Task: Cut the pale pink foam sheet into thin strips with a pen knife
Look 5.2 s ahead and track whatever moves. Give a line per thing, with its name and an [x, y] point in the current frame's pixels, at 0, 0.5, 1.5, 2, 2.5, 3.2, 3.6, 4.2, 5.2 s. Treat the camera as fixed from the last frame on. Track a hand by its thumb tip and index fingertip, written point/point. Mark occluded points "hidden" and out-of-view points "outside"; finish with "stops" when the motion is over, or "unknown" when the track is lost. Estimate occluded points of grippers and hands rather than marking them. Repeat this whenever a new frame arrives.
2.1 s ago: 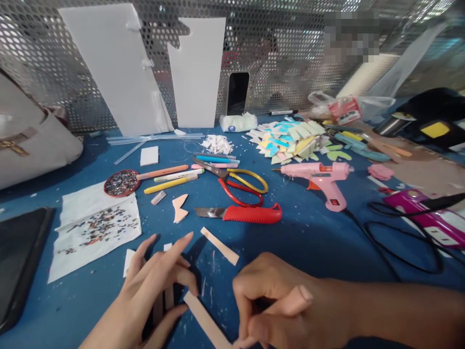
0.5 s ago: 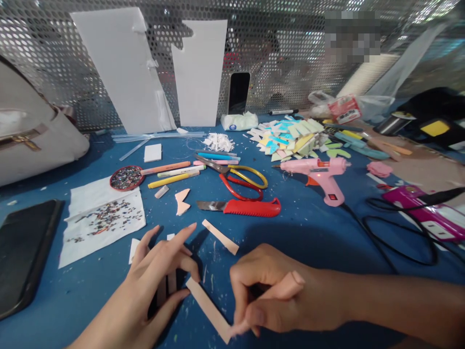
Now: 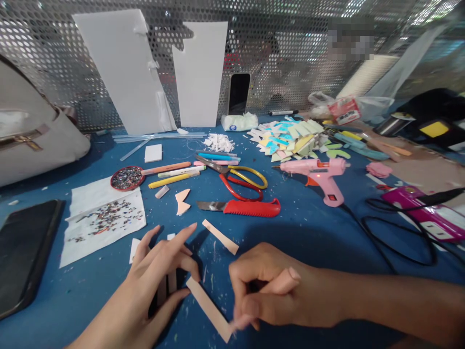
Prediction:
peach marker pen: [267, 296] [266, 291] [256, 292] [251, 292] [252, 289] [250, 284] [258, 287] [261, 282] [254, 310]
pale pink foam strip: [210, 308] [209, 308] [209, 310] [210, 313] [210, 307] [210, 310] [209, 313] [194, 311] [200, 296]
left hand: [175, 273]/[194, 231] [174, 273]/[193, 231] [175, 273]/[193, 231] [179, 276]/[194, 233] [198, 277]/[204, 224] [178, 273]/[196, 231] [177, 274]/[195, 230] [204, 320]/[192, 234] [212, 343]/[195, 233]
right hand: [232, 315]/[249, 321] [233, 310]/[249, 319] [235, 339]/[224, 307] [231, 339]/[221, 307] [229, 324]/[222, 309] [224, 306]/[229, 304] [226, 303]/[237, 310] [237, 289]/[236, 296] [224, 329]/[223, 316]

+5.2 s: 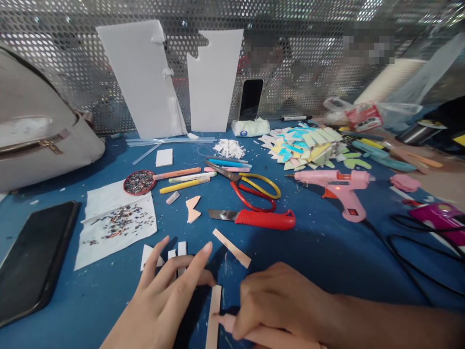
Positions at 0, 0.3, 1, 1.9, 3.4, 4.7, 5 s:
peach marker pen: [270, 336] [279, 306] [271, 338] [254, 345] [293, 268] [294, 329] [296, 330]
left hand: outside/[209, 248] outside/[208, 247] outside/[209, 250] outside/[211, 251] [217, 344]/[210, 247] [193, 283]/[202, 231] [194, 285]/[201, 233]
right hand: outside/[236, 339] [242, 311]/[251, 312] [241, 344]/[242, 336] [239, 342]/[240, 340] [254, 255]/[266, 267] outside outside

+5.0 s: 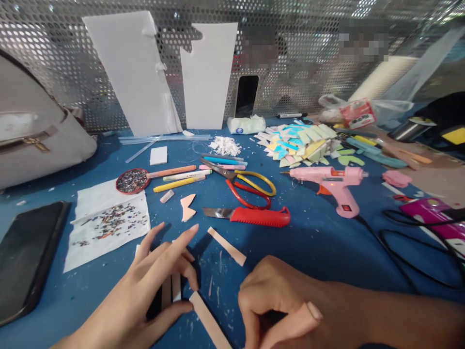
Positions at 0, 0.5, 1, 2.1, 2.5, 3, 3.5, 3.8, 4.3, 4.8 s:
peach marker pen: [289, 327] [285, 325] [273, 326] [267, 317] [294, 312] [296, 332] [294, 334] [290, 323] [285, 312] [311, 318]
pale pink foam strip: [210, 322] [211, 323] [211, 324] [211, 325] [208, 319] [189, 252] [180, 230] [182, 234] stops
white foam strip: [177, 283] [177, 283] [177, 283] [177, 283] [177, 283] [177, 283] [177, 283] [177, 283] [174, 286] outside
left hand: [187, 284]/[194, 231] [186, 282]/[195, 231] [183, 284]/[195, 232] [184, 282]/[195, 231] [183, 281]/[196, 230] [167, 223]/[174, 174] [168, 210]/[179, 169] [168, 212]/[183, 173] [182, 286]/[181, 226] outside/[241, 272]
right hand: outside outside outside/[235, 348] outside/[239, 342] [264, 333]/[269, 344] [276, 332]/[271, 334] [265, 332]/[269, 338] [254, 311]/[268, 326] [250, 297]/[256, 313] [291, 301]/[275, 312]

